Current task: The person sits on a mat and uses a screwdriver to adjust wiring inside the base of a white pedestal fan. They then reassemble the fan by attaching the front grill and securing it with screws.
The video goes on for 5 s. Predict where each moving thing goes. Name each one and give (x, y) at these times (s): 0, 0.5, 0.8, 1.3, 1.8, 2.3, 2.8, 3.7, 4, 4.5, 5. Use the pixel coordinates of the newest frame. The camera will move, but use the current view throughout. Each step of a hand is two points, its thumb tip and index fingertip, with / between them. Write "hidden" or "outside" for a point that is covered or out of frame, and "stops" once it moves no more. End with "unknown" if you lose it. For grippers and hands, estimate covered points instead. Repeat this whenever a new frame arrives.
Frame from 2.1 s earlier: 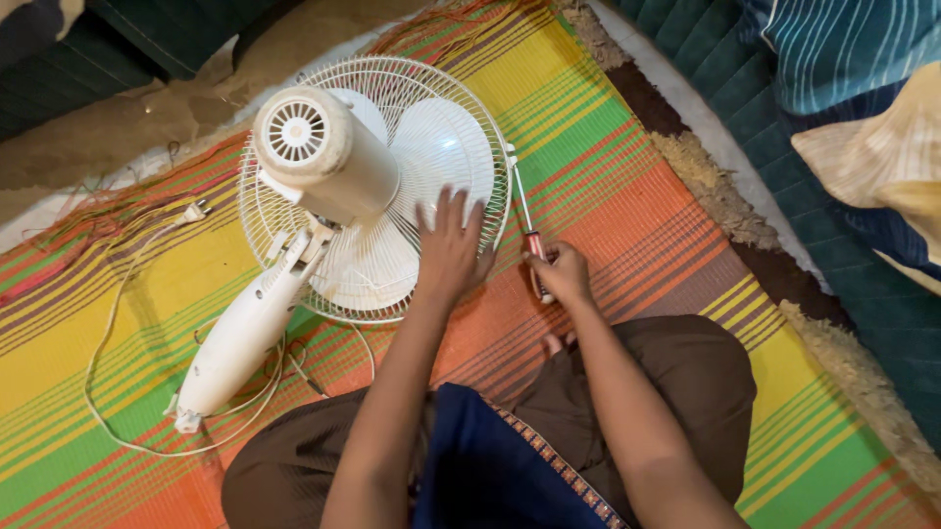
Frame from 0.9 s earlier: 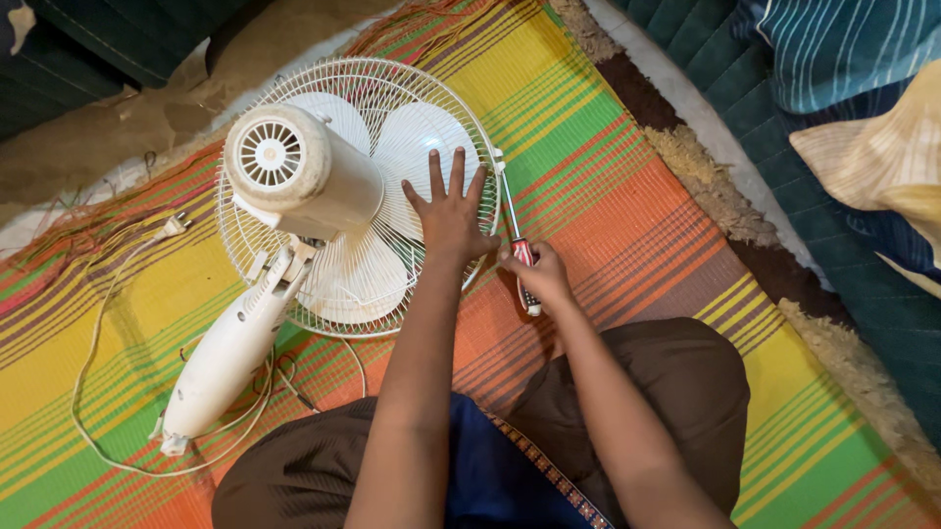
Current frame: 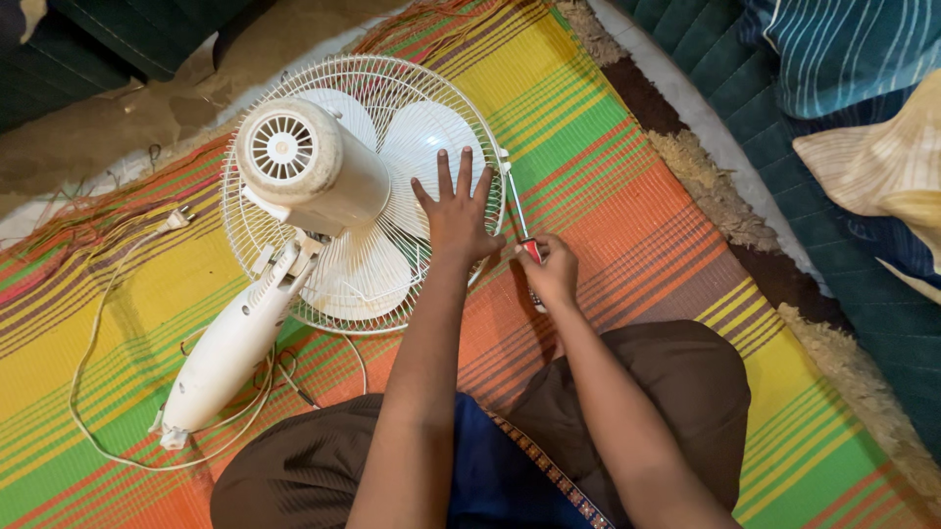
white electric fan: (332, 210) (333, 211) (336, 209) (341, 210) (320, 222) (218, 283) (180, 295) (191, 346) (201, 378) (186, 427) (249, 390)
screwdriver with flag-patterned handle: (526, 244) (536, 236) (529, 237) (530, 239) (534, 253) (507, 296) (340, 336) (410, 371) (441, 355) (575, 357) (661, 437)
left hand: (497, 247)/(488, 168) (501, 245)/(490, 170) (498, 258)/(494, 185) (496, 260)/(499, 192) (459, 285)/(469, 205) (344, 350)/(347, 274) (288, 403)/(186, 383) (78, 432)/(73, 394) (104, 407)/outside (283, 413)/(272, 399) (383, 374)/(359, 363)
right hand: (519, 250)/(536, 240) (530, 245)/(542, 236) (516, 243)/(533, 229) (520, 254)/(539, 250) (533, 261)/(544, 260) (475, 317)/(490, 306) (362, 336)/(309, 312) (383, 417)/(385, 348) (411, 410)/(423, 338) (560, 344)/(586, 305) outside/(646, 369)

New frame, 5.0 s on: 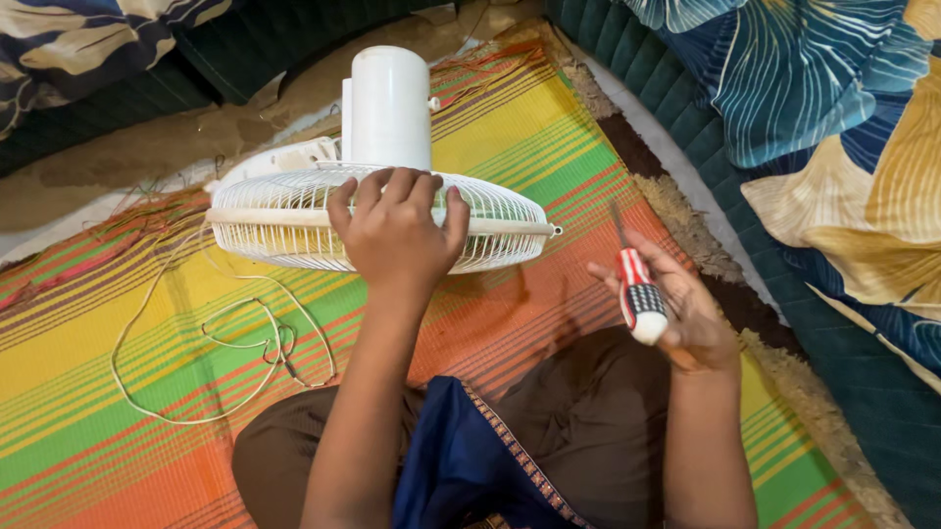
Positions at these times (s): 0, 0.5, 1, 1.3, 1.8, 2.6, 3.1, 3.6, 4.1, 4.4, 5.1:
white electric fan: (360, 184) (379, 178) (383, 173) (381, 165) (380, 159) (380, 160) (376, 164) (368, 172) (365, 176) (363, 180) (371, 179)
screwdriver with flag-patterned handle: (634, 275) (700, 243) (678, 207) (665, 210) (654, 210) (637, 205) (581, 201) (600, 211) (588, 200) (600, 212) (604, 206)
left hand: (451, 187)/(433, 183) (462, 180)/(448, 178) (460, 183)/(445, 180) (462, 183)/(447, 178) (465, 181)/(451, 175) stops
right hand: (670, 338)/(625, 243) (816, 283)/(698, 227) (688, 215)/(699, 197) (695, 207)/(695, 193) (669, 207)/(679, 190) (642, 202)/(655, 183) (567, 228)/(582, 177) (599, 222)/(616, 213) (579, 192)/(602, 169) (649, 202)/(620, 182) (625, 218)/(611, 172)

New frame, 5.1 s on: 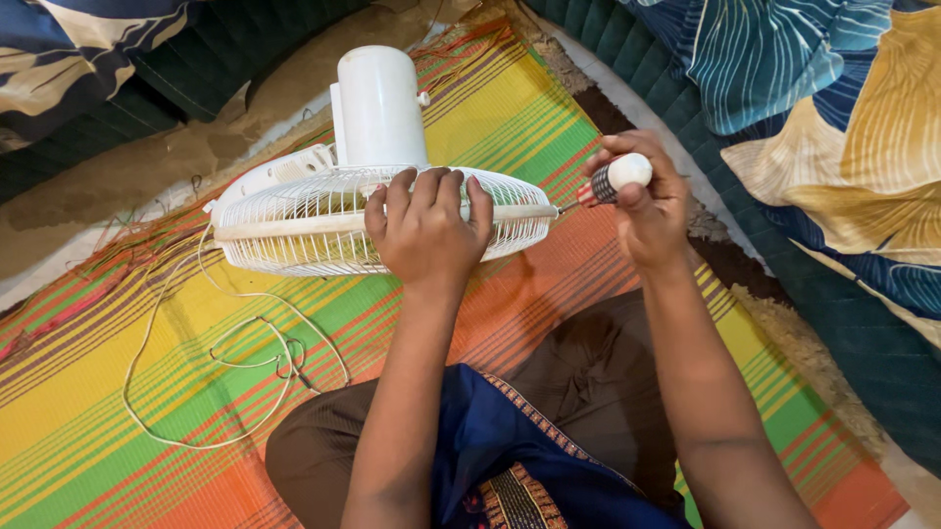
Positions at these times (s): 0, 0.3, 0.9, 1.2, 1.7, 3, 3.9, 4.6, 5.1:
white electric fan: (368, 187) (369, 185) (369, 185) (398, 188) (431, 164) (418, 201) (438, 182) (427, 159) (428, 165)
screwdriver with flag-patterned handle: (606, 185) (621, 197) (616, 213) hidden hidden hidden hidden hidden hidden
left hand: (466, 174)/(454, 177) (466, 173)/(453, 175) (470, 178)/(449, 159) (413, 192)/(383, 161) (312, 164)/(297, 138) (320, 80)/(315, 90) (439, 282)/(357, 261) (424, 255)/(343, 232) (426, 284)/(377, 267)
right hand: (630, 195)/(608, 150) (669, 187)/(615, 181) (599, 217)/(612, 216) (578, 257)/(579, 225) (544, 220)/(558, 175) (550, 207)/(558, 198) (533, 226)/(553, 214) (513, 209)/(518, 200) (562, 319)/(552, 287)

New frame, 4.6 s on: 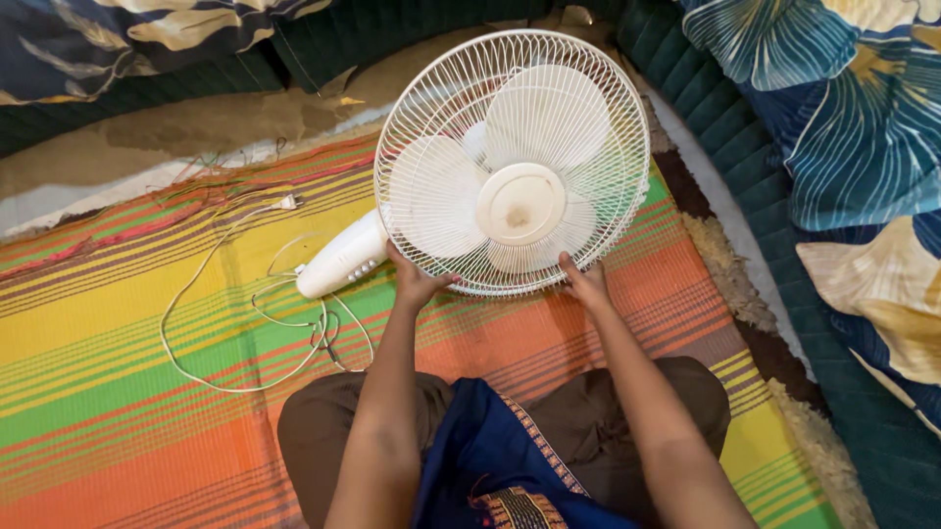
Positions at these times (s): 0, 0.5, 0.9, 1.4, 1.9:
left hand: (459, 272)/(391, 229) (453, 301)/(411, 271) (408, 348)/(373, 324) (418, 350)/(398, 321) (419, 351)/(401, 323)
right hand: (558, 252)/(564, 246) (576, 375)/(574, 340) (591, 384)/(592, 364) (589, 375)/(599, 350) (592, 355)/(594, 339)

